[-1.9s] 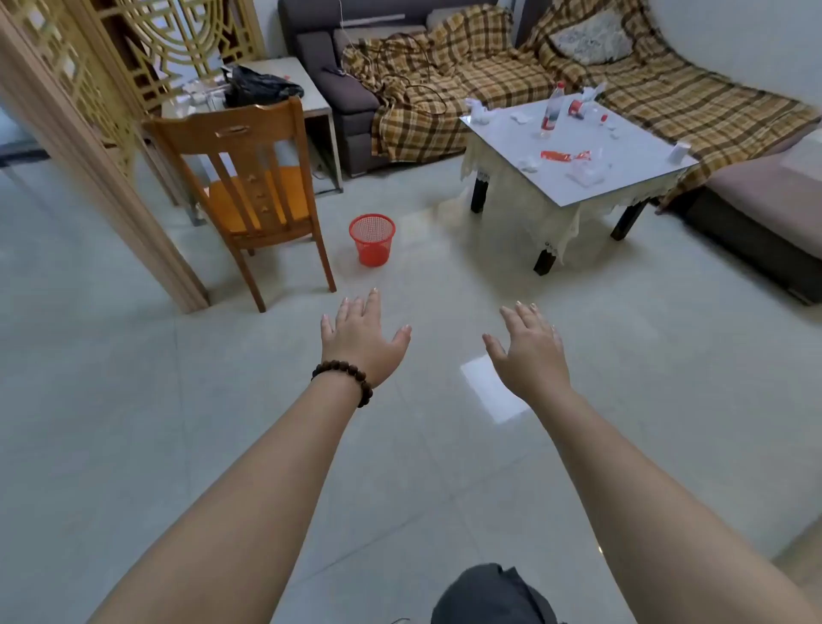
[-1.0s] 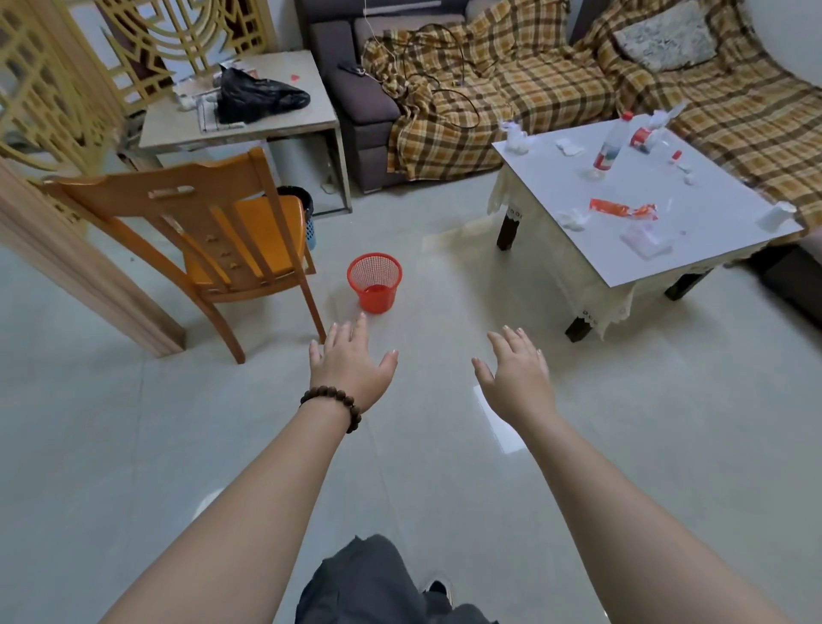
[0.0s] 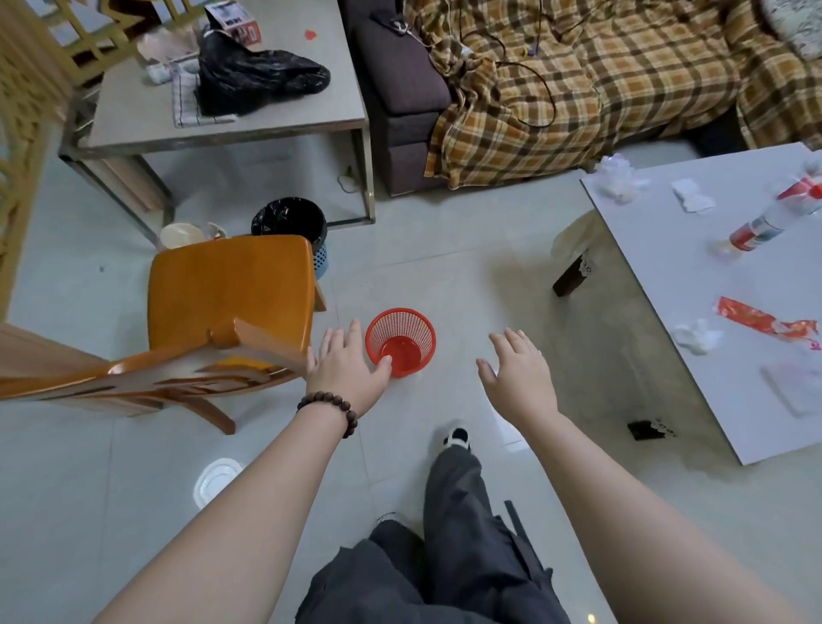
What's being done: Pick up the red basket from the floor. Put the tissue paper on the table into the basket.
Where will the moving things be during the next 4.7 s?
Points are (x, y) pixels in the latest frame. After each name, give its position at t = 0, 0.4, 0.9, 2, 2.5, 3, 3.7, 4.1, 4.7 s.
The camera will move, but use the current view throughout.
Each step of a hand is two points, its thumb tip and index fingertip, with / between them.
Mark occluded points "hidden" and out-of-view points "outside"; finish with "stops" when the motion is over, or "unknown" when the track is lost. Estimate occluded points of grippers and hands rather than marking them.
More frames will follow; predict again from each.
red plastic basket: (401, 342) (401, 342) (401, 342) (412, 285) (467, 203) (557, 185) (628, 117) (616, 109) (599, 115)
left hand: (385, 352)/(351, 315) (392, 275)/(360, 253) (378, 286)/(353, 274) (373, 260)/(370, 253) (422, 157)/(427, 147) (532, 126)/(537, 120) (618, 56)/(619, 57) (619, 49)/(618, 51) (601, 70)/(600, 72)
right hand: (484, 357)/(495, 333) (471, 275)/(477, 263) (446, 289)/(451, 281) (449, 271)/(449, 254) (527, 189)/(530, 163) (621, 186)/(632, 163) (690, 117)/(695, 101) (666, 110)/(677, 113) (609, 178)/(630, 172)

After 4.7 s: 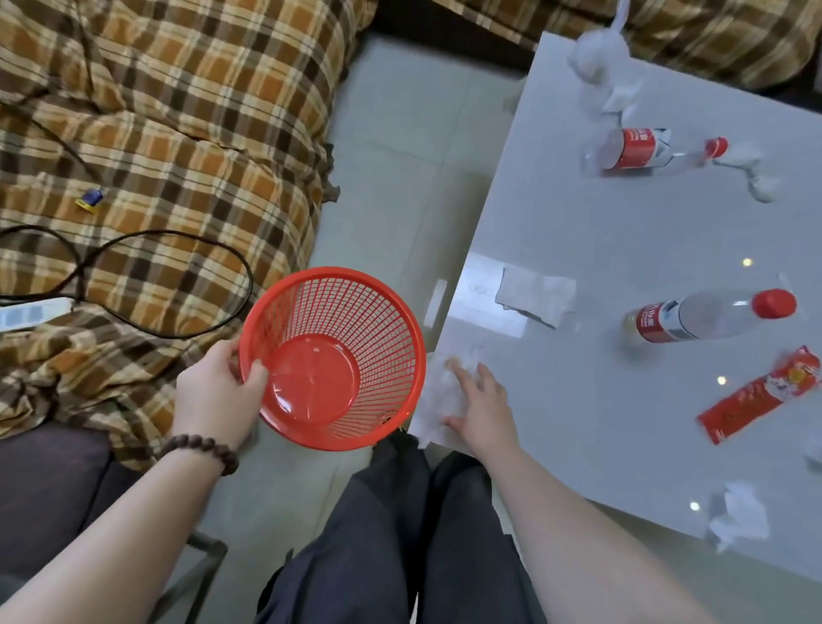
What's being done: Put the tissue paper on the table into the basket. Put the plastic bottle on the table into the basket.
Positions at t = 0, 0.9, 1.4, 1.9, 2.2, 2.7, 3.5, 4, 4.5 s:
red plastic basket: (331, 360) (418, 307) (412, 288) (434, 298) (461, 293) (502, 314) (595, 342) (775, 430) outside
crumpled clear plastic bag: (450, 390) (414, 316) (436, 311) stops
flat white tissue: (536, 295) (536, 295) (530, 292) (528, 313) (545, 265) (447, 311) (607, 453) stops
clear bottle with red cap: (704, 316) (704, 316) (704, 316) (704, 316) (704, 316) (704, 316) (684, 327) outside (657, 404)
left hand: (257, 358)/(257, 351) (341, 301)/(339, 301) (340, 291)/(337, 288) (363, 301)/(362, 296) (384, 295)/(388, 295) (413, 291)/(407, 283) (518, 330)/(512, 330) (684, 429)/(692, 435) (793, 534)/(798, 528)
right hand: (445, 417)/(452, 363) (436, 324)/(437, 271) (539, 320)/(545, 291) (555, 312)/(543, 302) (582, 269)/(569, 254) (485, 323)/(492, 273) (774, 338)/(750, 307) outside outside

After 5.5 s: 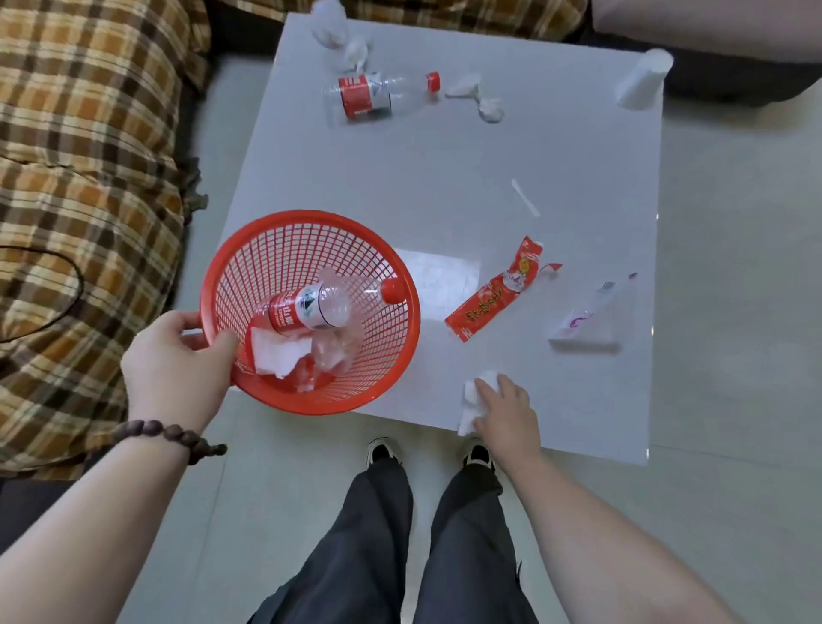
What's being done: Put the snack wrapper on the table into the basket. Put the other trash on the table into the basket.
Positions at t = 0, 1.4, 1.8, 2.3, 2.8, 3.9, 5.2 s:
red plastic basket: (310, 313) (365, 300) (356, 297) (365, 314) (466, 296) (465, 313) (596, 446)
crumpled white tissue: (477, 401) (365, 354) (365, 354) (365, 354) (365, 354) (365, 354) hidden
red snack wrapper: (496, 291) (494, 294) (473, 347) (514, 311) (429, 314) (461, 312) (461, 312)
clear pouch with pink print: (592, 318) (592, 318) (592, 318) (592, 318) (592, 318) (589, 314) (429, 300)
left hand: (230, 328)/(222, 319) (301, 314)/(292, 313) (289, 314)/(278, 313) (290, 327)/(284, 328) (372, 298)/(364, 297) (399, 318)/(390, 318) (489, 444)/(476, 445)
right hand: (483, 416)/(479, 381) (480, 309)/(507, 265) (505, 310)/(495, 313) (550, 264)/(538, 258) (432, 282)/(427, 268) (588, 333)/(583, 321) (691, 467)/(663, 396)

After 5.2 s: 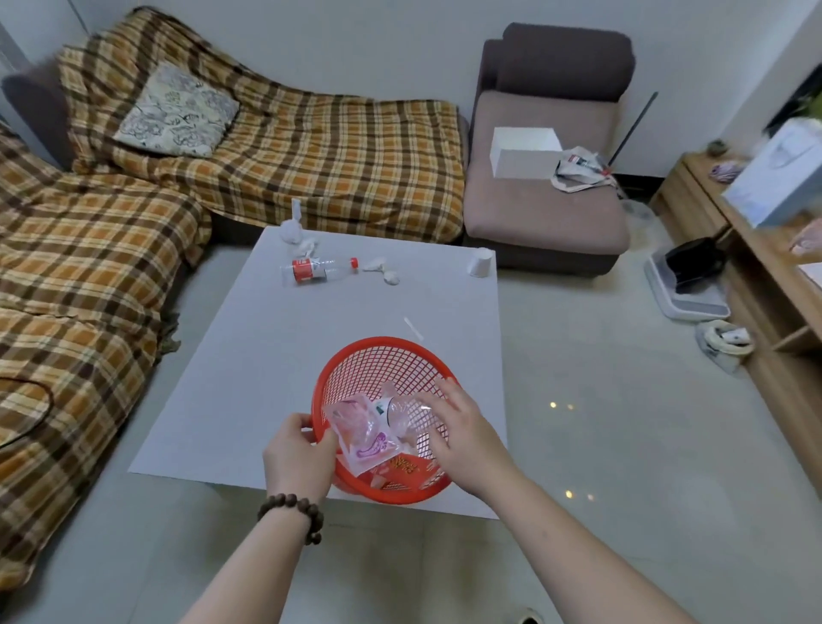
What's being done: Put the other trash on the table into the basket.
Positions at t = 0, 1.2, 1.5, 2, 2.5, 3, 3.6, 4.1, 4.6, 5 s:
red plastic basket: (388, 419) (515, 322) (469, 290) (423, 342) (439, 409) (440, 310) (444, 269) (452, 262) (470, 226) (475, 214)
white paper cup: (480, 262) (480, 262) (480, 262) (480, 262) (480, 262) (480, 262) (480, 262) (471, 253) (448, 223) (435, 197)
left hand: (331, 418)/(324, 420) (482, 342)/(477, 347) (444, 313)/(442, 318) (424, 370)/(422, 374) (465, 434)/(460, 451) (451, 336)/(450, 334) (449, 289)/(449, 289) (459, 279)/(458, 280) (468, 246)/(472, 244) (476, 238)/(479, 230)
right hand: (429, 422)/(414, 388) (554, 309)/(537, 297) (500, 269)/(484, 264) (440, 292)/(426, 290) (425, 321)/(417, 330) (428, 281)/(429, 284) (479, 252)/(459, 242) (475, 248)/(464, 249) (455, 222)/(438, 221) (462, 202)/(444, 195)

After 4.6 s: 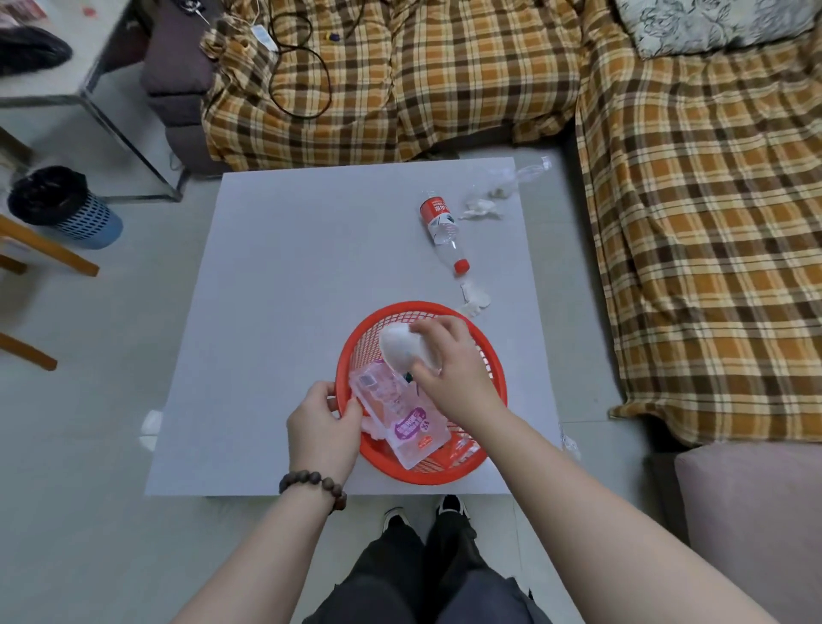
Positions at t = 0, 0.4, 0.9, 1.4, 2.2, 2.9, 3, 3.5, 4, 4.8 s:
red plastic basket: (421, 392) (423, 393) (563, 377) (729, 340) (500, 226) (447, 352) (450, 364) (452, 374) (448, 285) (467, 288)
white paper cup: (407, 347) (458, 164) stops
twisted white tissue: (474, 297) (474, 297) (474, 297) (474, 297) (470, 296) (467, 295) (465, 304) (463, 309) (450, 289) (487, 265)
left hand: (355, 388)/(354, 394) (352, 396)/(353, 396) (497, 372)/(499, 378) (663, 359)/(676, 363) (471, 263)/(475, 269) (459, 404)/(457, 405) (468, 416)/(465, 418) (475, 426)/(471, 424) (457, 337)/(455, 334) (486, 331)/(485, 330)
right hand: (414, 360)/(409, 328) (457, 364)/(471, 328) (630, 415)/(625, 369) (812, 353)/(788, 305) (551, 203)/(522, 184) (478, 279)/(453, 273) (480, 290)/(453, 289) (478, 294)/(466, 307) (446, 287)/(435, 295) (459, 222)/(432, 238)

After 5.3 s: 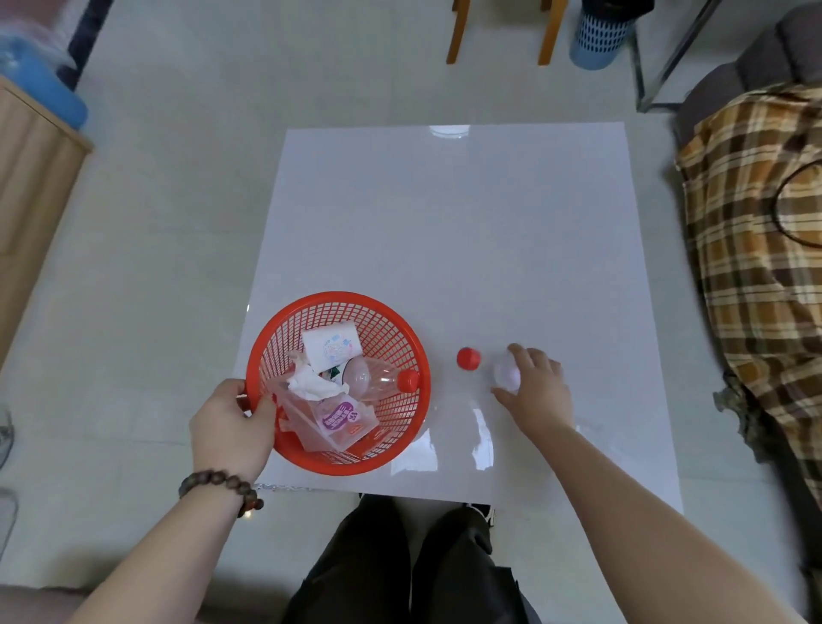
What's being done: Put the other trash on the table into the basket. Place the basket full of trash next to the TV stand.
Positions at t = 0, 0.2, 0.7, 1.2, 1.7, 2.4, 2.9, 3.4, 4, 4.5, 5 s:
red plastic basket: (338, 383) (354, 375) (403, 386) (415, 369) (470, 359) (485, 393) (509, 398) (457, 383) (444, 411) (478, 424) (433, 453)
clear bottle with red cap: (503, 369) (510, 324) (402, 323) (419, 316) (501, 377) stops
long clear plastic bag: (604, 444) (604, 444) (604, 444) (604, 444) (608, 457) (613, 476) (541, 424) (449, 440) stops
small crumpled white tissue: (566, 444) (566, 444) (566, 444) (566, 444) (566, 444) (566, 444) (566, 444) (566, 444) (567, 438) (550, 416) (513, 441)
left hand: (262, 392)/(262, 391) (280, 381)/(279, 380) (328, 353)/(327, 361) (340, 337)/(335, 337) (402, 345)/(395, 348) (427, 427)/(425, 429) (448, 422)/(438, 420) (404, 424)/(391, 421) (391, 448)/(381, 446) (419, 466)/(407, 461) (363, 516)/(356, 522)
right hand: (495, 387)/(511, 347) (485, 338)/(529, 295) (387, 317)/(434, 295) (412, 312)/(459, 287) (599, 429)/(630, 405) (629, 479)/(610, 464) (566, 425)/(551, 396) (594, 426)/(595, 396) (582, 459)/(561, 436) (546, 435)/(541, 390) (544, 395)/(529, 366)

